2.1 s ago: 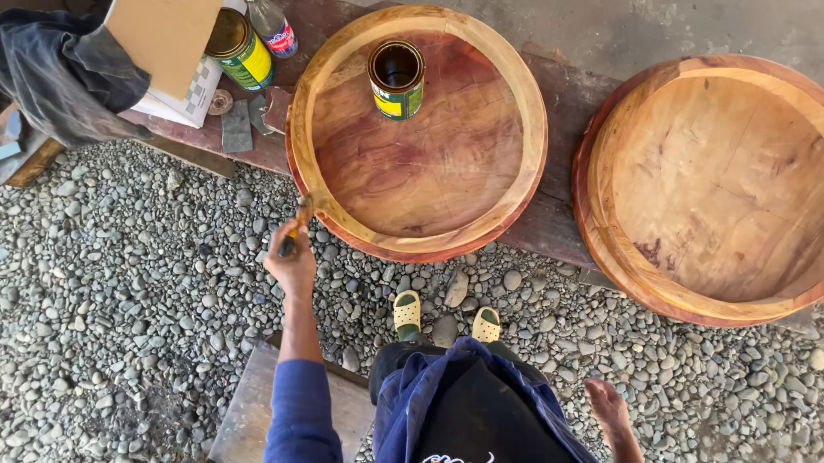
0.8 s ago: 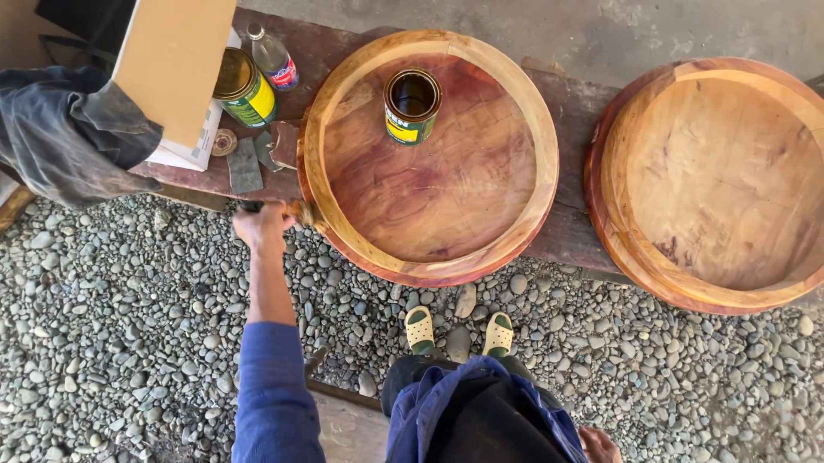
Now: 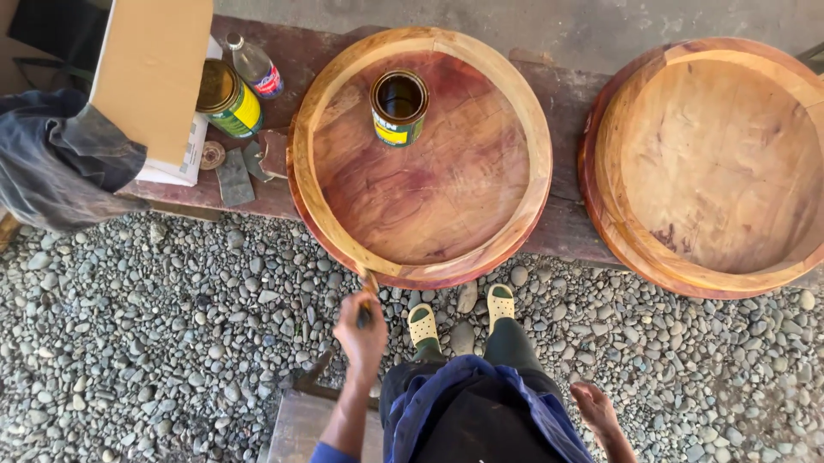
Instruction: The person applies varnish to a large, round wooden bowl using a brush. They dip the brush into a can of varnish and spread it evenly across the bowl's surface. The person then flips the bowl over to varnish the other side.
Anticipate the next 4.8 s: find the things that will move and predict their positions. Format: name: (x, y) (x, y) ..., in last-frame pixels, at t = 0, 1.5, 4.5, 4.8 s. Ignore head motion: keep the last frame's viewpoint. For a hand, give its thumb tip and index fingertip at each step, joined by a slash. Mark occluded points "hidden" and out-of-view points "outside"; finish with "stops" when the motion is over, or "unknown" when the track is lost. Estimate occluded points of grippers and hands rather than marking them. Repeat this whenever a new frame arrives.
paintbrush with orange and black handle: (367, 296) (487, 54) stops
round wooden bowl with reddish grain: (420, 157) (420, 157) (455, 208) (440, 173)
open green and yellow varnish can: (399, 108) (399, 108) (475, 153) (472, 120)
left hand: (372, 299)/(370, 296) (466, 229)/(463, 232) (460, 318)/(455, 321) (408, 264)/(409, 285)
right hand: (571, 383)/(572, 382) (550, 143)/(554, 135) (555, 160)/(575, 161) (541, 168)/(560, 174)

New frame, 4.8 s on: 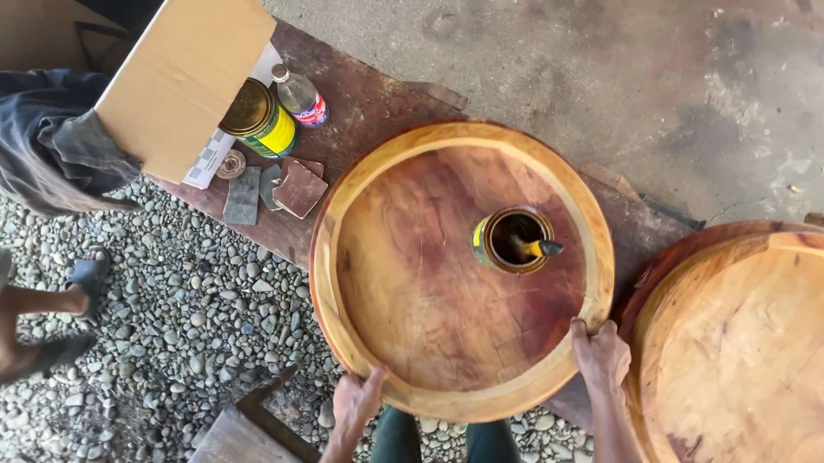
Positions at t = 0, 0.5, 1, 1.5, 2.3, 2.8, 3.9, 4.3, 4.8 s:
round wooden bowl with reddish grain: (461, 271) (439, 251) (426, 269) (421, 292) (422, 306) (438, 335) (408, 307) (398, 320) (364, 386)
open green and yellow varnish can: (512, 240) (500, 225) (496, 244) (487, 286) (491, 283) (498, 285) (485, 291) (464, 296) (445, 316)
left hand: (381, 369)/(376, 387) (348, 309)/(337, 321) (333, 307)/(322, 326) (316, 292)/(305, 294) (319, 296)/(301, 312) (328, 402)/(321, 417) (341, 349)/(322, 356) (325, 343)/(307, 355) (318, 346)/(301, 355)
right hand: (573, 321)/(595, 334) (538, 320)/(556, 337) (528, 347)/(544, 359) (487, 391)/(496, 407) (475, 396)/(480, 412) (484, 398)/(488, 407) (476, 392)/(477, 407) (459, 394)/(468, 403) (454, 391)/(469, 398)

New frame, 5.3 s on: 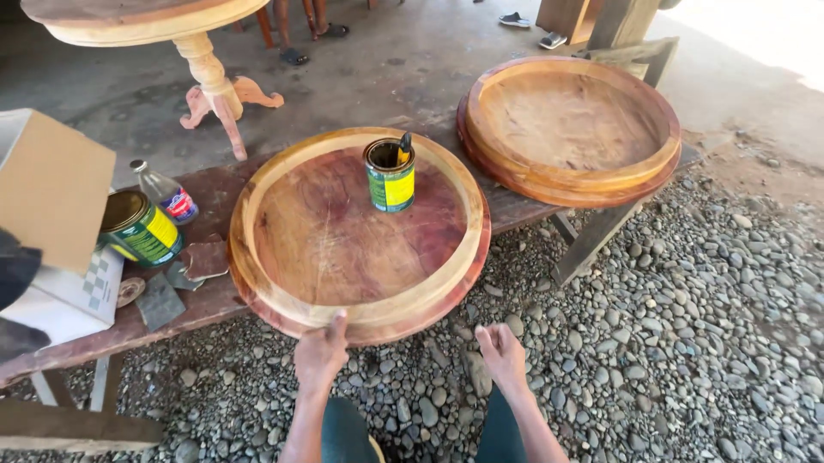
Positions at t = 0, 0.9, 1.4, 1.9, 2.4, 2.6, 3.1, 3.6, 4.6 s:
paintbrush with orange and black handle: (404, 152) (402, 149) (397, 159) (367, 168) (367, 154) (366, 150) (360, 146) (341, 139) (296, 178)
round wooden bowl with reddish grain: (359, 234) (380, 223) stops
open green and yellow varnish can: (390, 175) (394, 178) (390, 190) (377, 194) stops
left hand: (340, 315)/(339, 348) (414, 152)/(403, 135) (408, 159)/(395, 148) (376, 148)/(363, 143) (369, 127)/(364, 133) (364, 121)/(357, 129) (354, 116)/(345, 125) (332, 108)/(325, 118) (278, 148)/(274, 156)
right hand: (480, 330)/(486, 339) (399, 212)/(433, 172) (372, 200)/(411, 162) (362, 212)/(393, 172) stops

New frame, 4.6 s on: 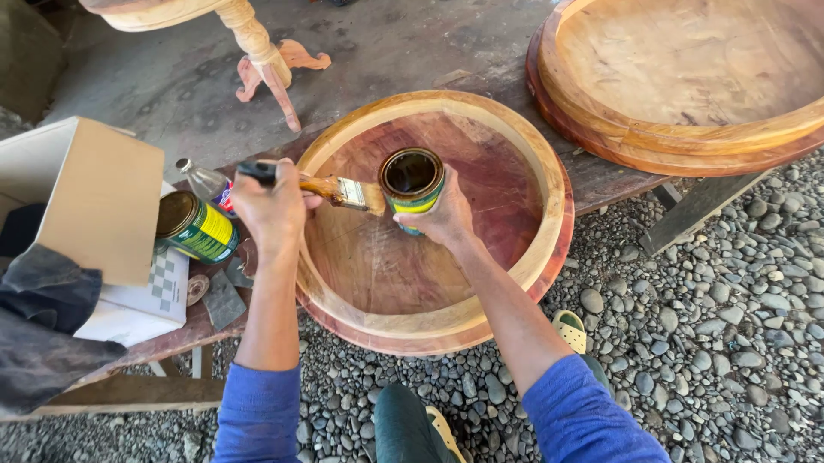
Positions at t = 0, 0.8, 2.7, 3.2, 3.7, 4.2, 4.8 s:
paintbrush with orange and black handle: (318, 186) (383, 424) (243, 356) (256, 359) (255, 388) (410, 441) (269, 383)
left hand: (288, 160)/(285, 170) (392, 438)/(381, 417) (248, 359)/(240, 355) (265, 363)/(251, 358) (260, 394)/(251, 385) (409, 445)/(395, 430) (275, 387)/(264, 377)
right hand: (398, 219)/(436, 165) (576, 337)/(585, 321) unknown

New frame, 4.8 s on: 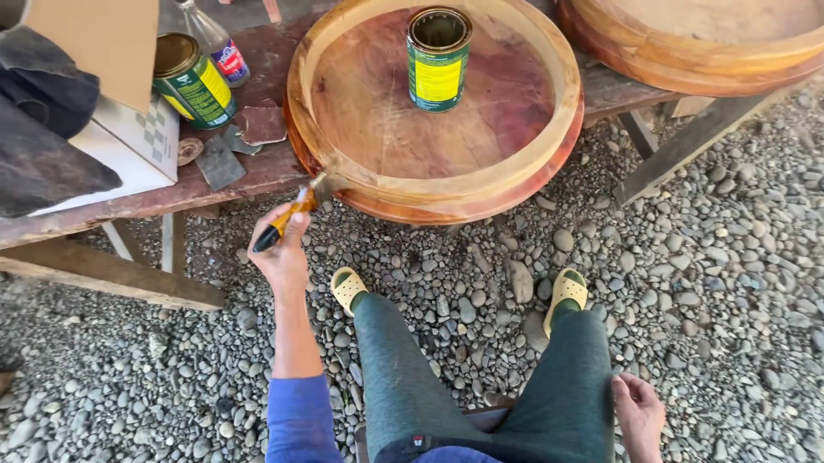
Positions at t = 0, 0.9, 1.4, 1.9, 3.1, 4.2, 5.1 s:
paintbrush with orange and black handle: (296, 210) (524, 256) (380, 244) (569, 224) (387, 182) (554, 203) (589, 193)
left hand: (302, 213)/(291, 205) (530, 262)/(525, 249) (390, 249)/(383, 239) (575, 241)/(576, 225) (379, 174)/(380, 175) (554, 230)/(565, 215) (589, 232)/(603, 203)
right hand: (617, 378)/(619, 374) (569, 345)/(599, 326) (550, 340)/(590, 305) (551, 332)/(590, 297) (548, 327)/(585, 293) (550, 321)/(590, 288) (552, 318)/(594, 286)

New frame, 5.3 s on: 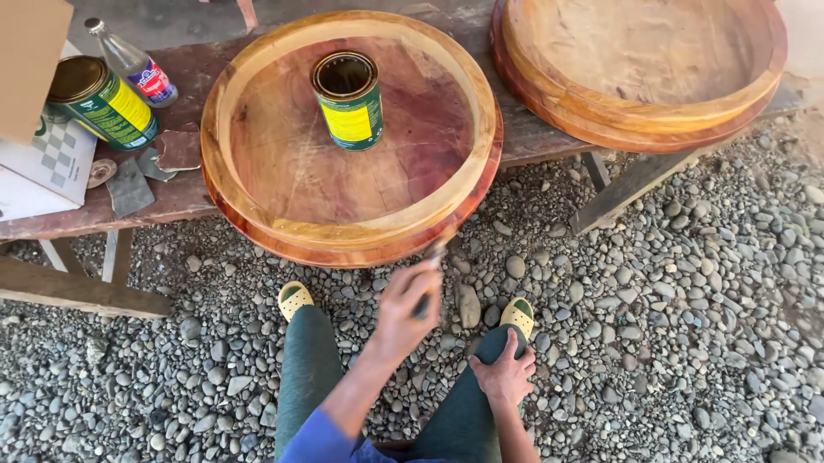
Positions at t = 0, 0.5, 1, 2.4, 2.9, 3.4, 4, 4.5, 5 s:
paintbrush with orange and black handle: (431, 273) (423, 293) (310, 307) (333, 238) (496, 153) (358, 208) (432, 225) (480, 155) (481, 183)
left hand: (436, 285)/(438, 274) (434, 305)/(435, 293) (314, 313)/(311, 306) (347, 247)/(340, 235) (509, 160)/(506, 144) (369, 214)/(365, 205) (438, 228)/(431, 216) (490, 155)/(466, 140) (481, 181)/(473, 180)
right hand: (470, 361)/(515, 329) (470, 364)/(513, 332) (472, 374)/(513, 340) (568, 287)/(591, 276) (635, 162)/(687, 113) (635, 163)/(661, 119) (652, 166)/(664, 120) (642, 141)/(647, 118) (642, 145)/(647, 124)

